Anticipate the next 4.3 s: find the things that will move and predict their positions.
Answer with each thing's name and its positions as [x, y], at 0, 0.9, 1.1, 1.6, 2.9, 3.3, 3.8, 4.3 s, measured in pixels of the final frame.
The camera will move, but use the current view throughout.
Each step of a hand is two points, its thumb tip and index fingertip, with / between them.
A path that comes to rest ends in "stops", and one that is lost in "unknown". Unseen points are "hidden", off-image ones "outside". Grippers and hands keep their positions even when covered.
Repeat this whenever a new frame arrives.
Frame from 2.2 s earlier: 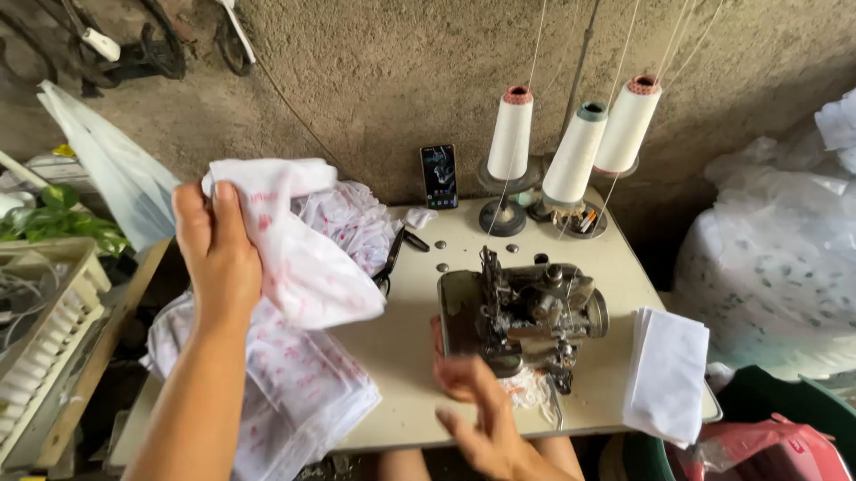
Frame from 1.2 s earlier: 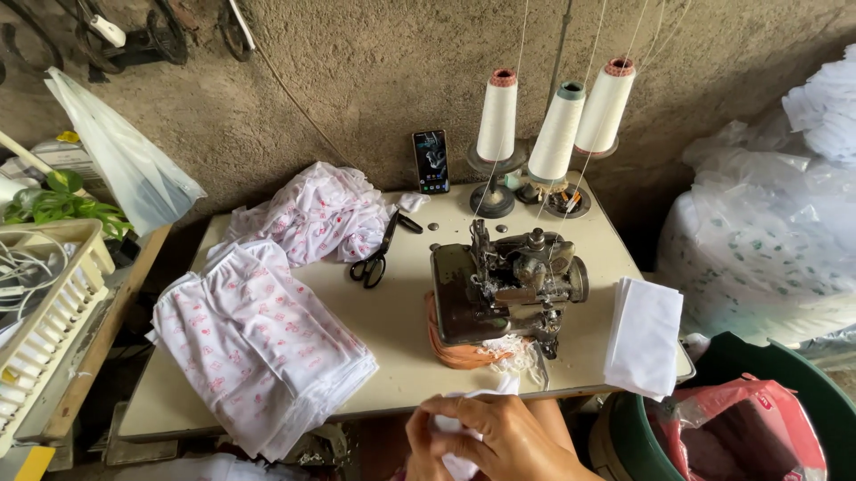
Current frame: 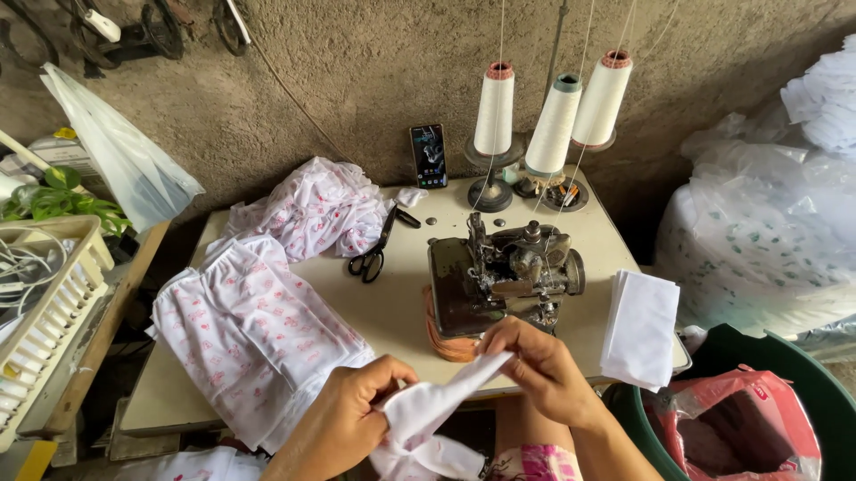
white baby pants with pink print: [425, 417] [525, 449] [505, 438] [420, 379] [478, 394] [486, 409] [494, 406] [484, 393]
left hand: [394, 413]/[416, 397] [470, 387]/[545, 351] [514, 373]/[497, 362] [417, 323]/[421, 313] [472, 304]/[474, 303] [470, 344]/[480, 310] [480, 332]/[489, 301] [489, 327]/[491, 308]
right hand: [499, 356]/[488, 360] [520, 350]/[515, 345] [513, 350]/[507, 351] [477, 402]/[482, 394] [494, 439]/[502, 447] [501, 460]/[502, 457] [513, 435]/[517, 437] [502, 428]/[502, 436]

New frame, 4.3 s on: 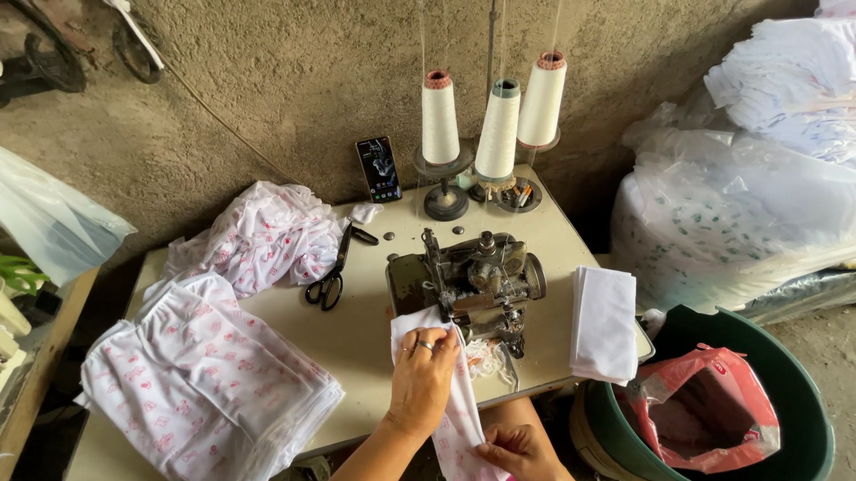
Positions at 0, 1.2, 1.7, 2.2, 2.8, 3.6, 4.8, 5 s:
white baby pants with pink print: [457, 417] [450, 384] [430, 347] [443, 382] [454, 382] [457, 373] [439, 357] [436, 369]
left hand: [455, 348]/[454, 328] [460, 347]/[454, 322] [465, 422]/[457, 402] [435, 473]/outside outside unknown
right hand: [480, 449]/[481, 458] [467, 370]/[461, 376] [473, 413]/[471, 415] [484, 464]/[474, 449] outside outside [471, 355]/[474, 368] [469, 355]/[472, 359]

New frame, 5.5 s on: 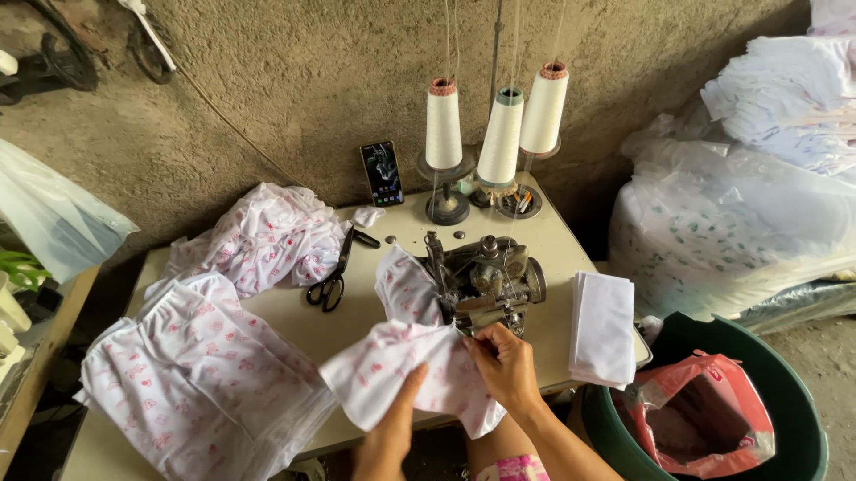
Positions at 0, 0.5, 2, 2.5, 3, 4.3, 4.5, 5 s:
white baby pants with pink print: [408, 354] [427, 358] [419, 350] [419, 355] [401, 324] [405, 304] [409, 317] [417, 323]
left hand: [421, 368]/[398, 347] [408, 377]/[416, 380] [412, 383]/[402, 376] [402, 380]/[385, 367] [454, 349]/[449, 328] [457, 354]/[452, 328] [464, 375]/[459, 359] [465, 385]/[460, 385]
right hand: [467, 346]/[474, 352] [464, 388]/[465, 391] [472, 394]/[476, 368] [470, 398]/[470, 381] [472, 404]/[471, 404] [452, 391]/[450, 385] [456, 393]/[453, 379] [464, 394]/[458, 368]

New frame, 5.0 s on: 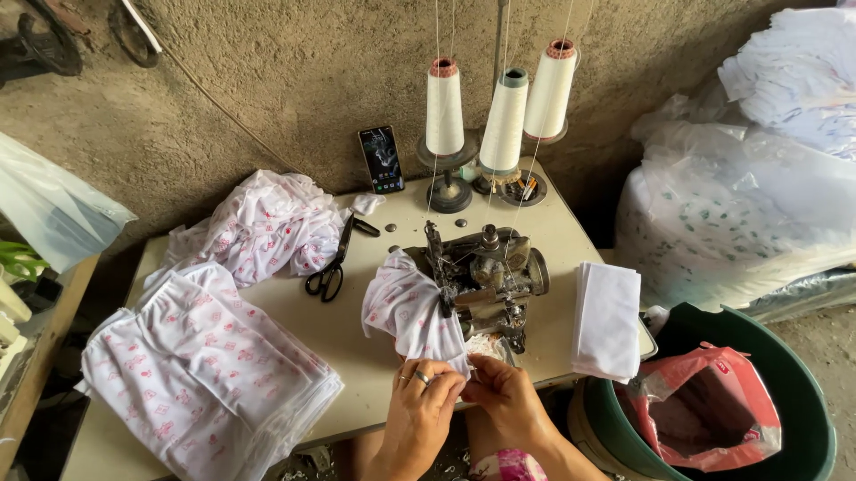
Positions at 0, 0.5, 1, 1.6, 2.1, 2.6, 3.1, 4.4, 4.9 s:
white baby pants with pink print: [415, 317] [416, 314] [425, 333] [411, 304] [386, 297] [426, 408] [470, 391] [452, 444] outside
left hand: [463, 381]/[458, 381] [465, 369]/[460, 372] [412, 276]/[416, 263] [379, 245]/[384, 252] [337, 258]/[340, 260] [401, 448]/[391, 402] [465, 442]/[472, 433] unknown
right hand: [463, 389]/[457, 363] [467, 382]/[464, 377] [462, 376]/[475, 373] [452, 347]/[446, 326] [445, 346]/[444, 321] [457, 360]/[452, 363] [484, 349]/[484, 356] [470, 363]/[425, 386] [463, 442]/[444, 453]

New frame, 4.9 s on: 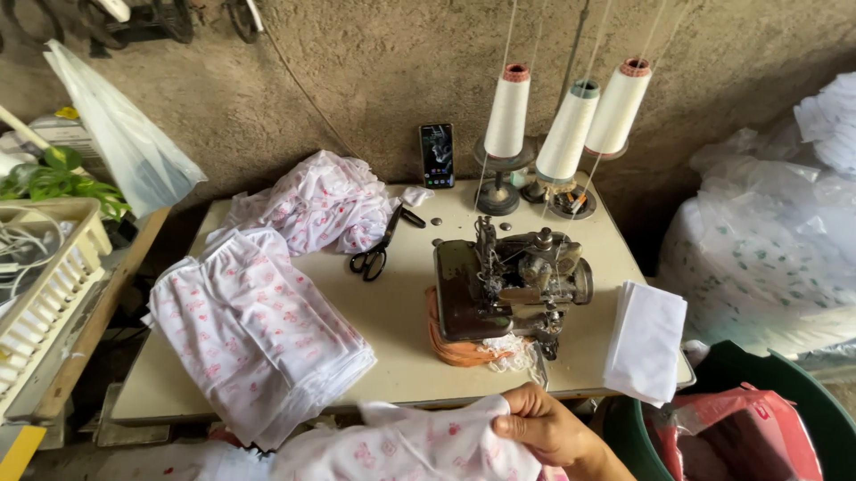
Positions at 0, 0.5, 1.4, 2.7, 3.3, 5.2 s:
white baby pants with pink print: [401, 448] [387, 435] [251, 340] [238, 331] stops
white baby pants with pink print: hidden hidden hidden [314, 188] [407, 301] outside
right hand: [496, 424]/[474, 433] [446, 407]/[432, 398] [329, 346]/[333, 330] [445, 400]/[431, 395] [428, 342]/[497, 267] [529, 395]/[532, 387]

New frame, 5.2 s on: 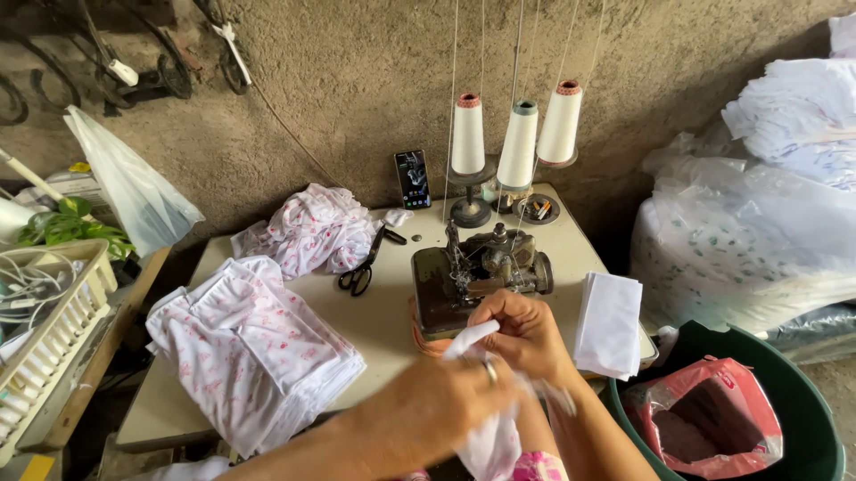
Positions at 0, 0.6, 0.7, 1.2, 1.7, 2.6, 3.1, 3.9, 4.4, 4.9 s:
white baby pants with pink print: [492, 421] [454, 390] [458, 390] [444, 409] [413, 380] [451, 384] [466, 386] [459, 371] [455, 364] [452, 355]
left hand: [479, 414]/[511, 394] [477, 335]/[452, 333] [480, 335]/[452, 335] [459, 349]/[470, 341] [385, 315]/[387, 309] [454, 301]/[453, 296] [452, 330]/[457, 300] [463, 321]/[458, 299] [464, 322]/[460, 305] [463, 317]/[454, 296]
right hand: [474, 335]/[477, 329] [486, 342]/[490, 327] [485, 337]/[488, 326] [478, 383]/[473, 362] [460, 404]/[458, 414] [473, 434]/[470, 427] [487, 434]/[487, 432] [478, 406]/[480, 405] [470, 374]/[474, 374] [464, 342]/[467, 343]

